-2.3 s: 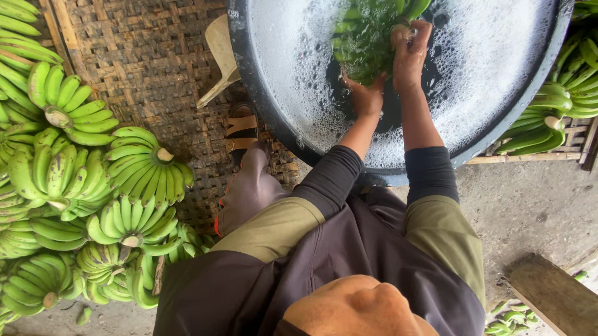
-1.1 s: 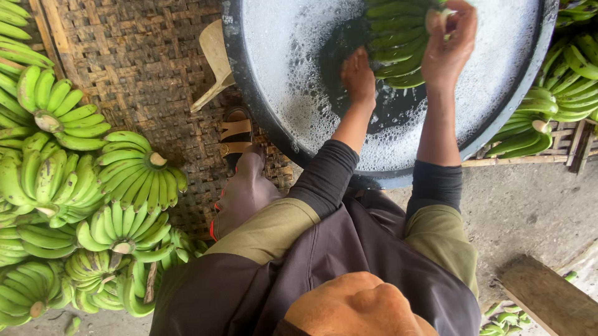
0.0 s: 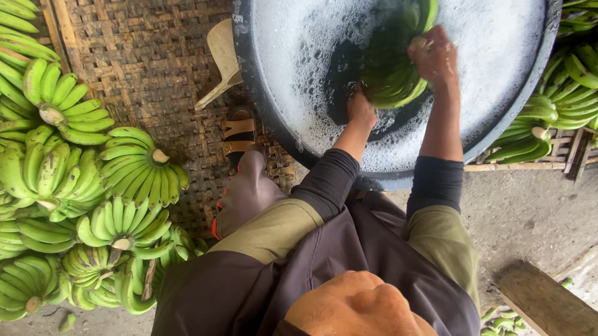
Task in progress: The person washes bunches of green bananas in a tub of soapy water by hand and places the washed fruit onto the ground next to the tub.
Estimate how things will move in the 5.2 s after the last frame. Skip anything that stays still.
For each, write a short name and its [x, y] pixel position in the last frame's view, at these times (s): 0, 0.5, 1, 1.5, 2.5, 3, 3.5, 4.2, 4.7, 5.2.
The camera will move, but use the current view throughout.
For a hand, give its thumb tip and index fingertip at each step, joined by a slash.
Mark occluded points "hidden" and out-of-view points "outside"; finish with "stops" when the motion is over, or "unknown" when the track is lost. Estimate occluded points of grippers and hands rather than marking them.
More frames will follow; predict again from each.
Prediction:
bunch of green bananas: [397, 54] [397, 51] [365, 57] [388, 79] [405, 72] [416, 78] [408, 85] [398, 74] [403, 78] [421, 62]
left hand: [356, 81]/[366, 77] [351, 51]/[363, 50] [327, 73]/[334, 73] [342, 79]/[353, 86] [347, 50]/[374, 43] [372, 74]/[382, 37] [378, 67]/[385, 60] [360, 89]/[359, 98] [365, 70]/[369, 77] [361, 46]/[377, 49]
right hand: [416, 43]/[426, 38] [436, 28]/[451, 7] [381, 58]/[401, 46] [398, 65]/[407, 54] [424, 90]/[433, 82] [440, 87]/[460, 78] [442, 78]/[430, 70] [409, 69]/[408, 72] [411, 75]/[421, 66] [462, 63]/[460, 45]

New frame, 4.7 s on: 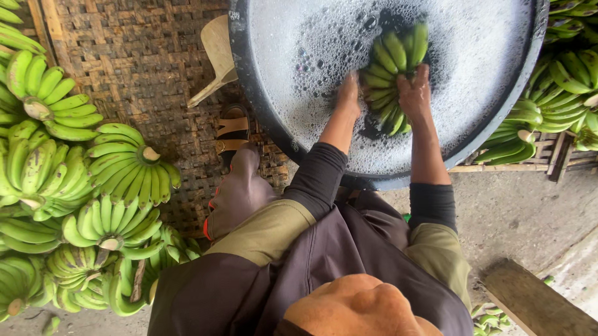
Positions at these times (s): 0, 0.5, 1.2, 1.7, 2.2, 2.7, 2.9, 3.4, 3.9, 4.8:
bunch of green bananas: [392, 77] [411, 59] [436, 77] [409, 79] [407, 81] [407, 80] [405, 79] [403, 80] [399, 81] [372, 76]
left hand: [355, 67]/[359, 75] [353, 42]/[368, 46] [402, 55]/[408, 68] [392, 30]/[394, 23] [392, 32]/[395, 30] [390, 34]/[394, 25] [407, 53]/[410, 39] [406, 53]/[407, 43] [395, 50]/[394, 46] [346, 72]/[345, 83]
right hand: [401, 73]/[410, 65] [451, 62]/[448, 44] [451, 65]/[433, 47] [450, 69]/[434, 53] [446, 73]/[432, 58] [448, 76]/[432, 60] [446, 77]/[429, 59] [443, 75]/[426, 57] [439, 75]/[423, 56] [379, 76]/[381, 68]

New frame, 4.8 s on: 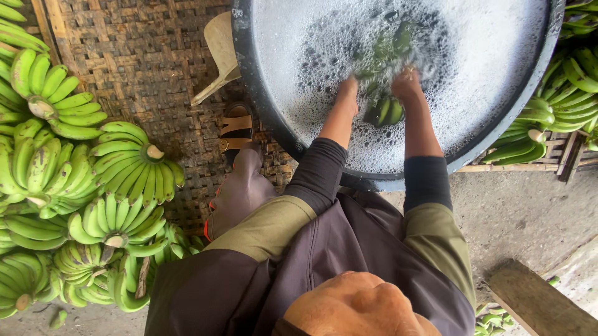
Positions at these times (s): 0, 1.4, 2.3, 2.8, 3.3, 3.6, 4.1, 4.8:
bunch of green bananas: [385, 75] [390, 54] [409, 64] [394, 82] [395, 83] [394, 83] [396, 83] [408, 84]
left hand: [358, 70]/[357, 81] [362, 69]/[358, 73] [342, 34]/[338, 16] [370, 43]/[387, 36] [378, 58]/[384, 38] [377, 60]/[381, 36] [378, 55]/[382, 33] [377, 70]/[369, 32]
right hand: [392, 75]/[394, 66] [399, 51]/[408, 43] [464, 38]/[496, 24] [451, 60]/[479, 38] [450, 57]/[486, 34] [450, 56]/[484, 32] [453, 57]/[483, 34] [461, 76]/[493, 51]

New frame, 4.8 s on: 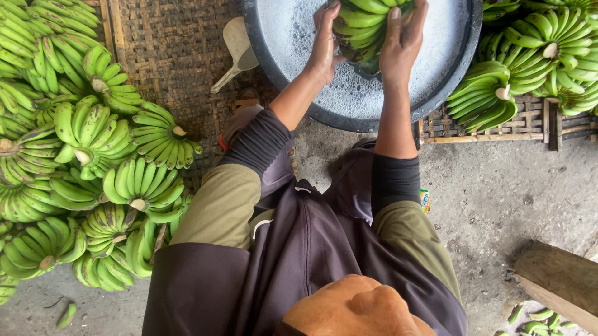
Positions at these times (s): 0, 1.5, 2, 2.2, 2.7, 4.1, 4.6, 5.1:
bunch of green bananas: [364, 30] [363, 28] [364, 27] [363, 27] [361, 29] [522, 15] hidden hidden
left hand: [336, 13]/[333, 7] [333, 16]/[326, 15] [333, 19]/[332, 25] [332, 18]/[326, 25] [328, 20]/[343, 32] outside outside outside
right hand: [396, 12]/outside [391, 11]/outside [390, 13]/outside [387, 16]/outside [380, 19]/[401, 0] [580, 9]/[579, 28] [487, 72]/[481, 68] [445, 92]/[444, 82]

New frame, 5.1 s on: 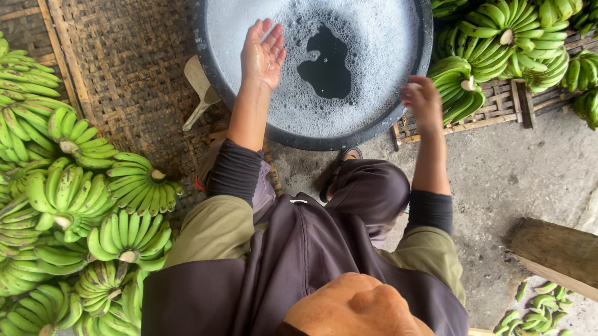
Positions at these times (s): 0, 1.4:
left hand: [258, 24]/[270, 20] [114, 223]/[94, 227]
right hand: [409, 90]/[406, 81] [267, 141]/[273, 125]

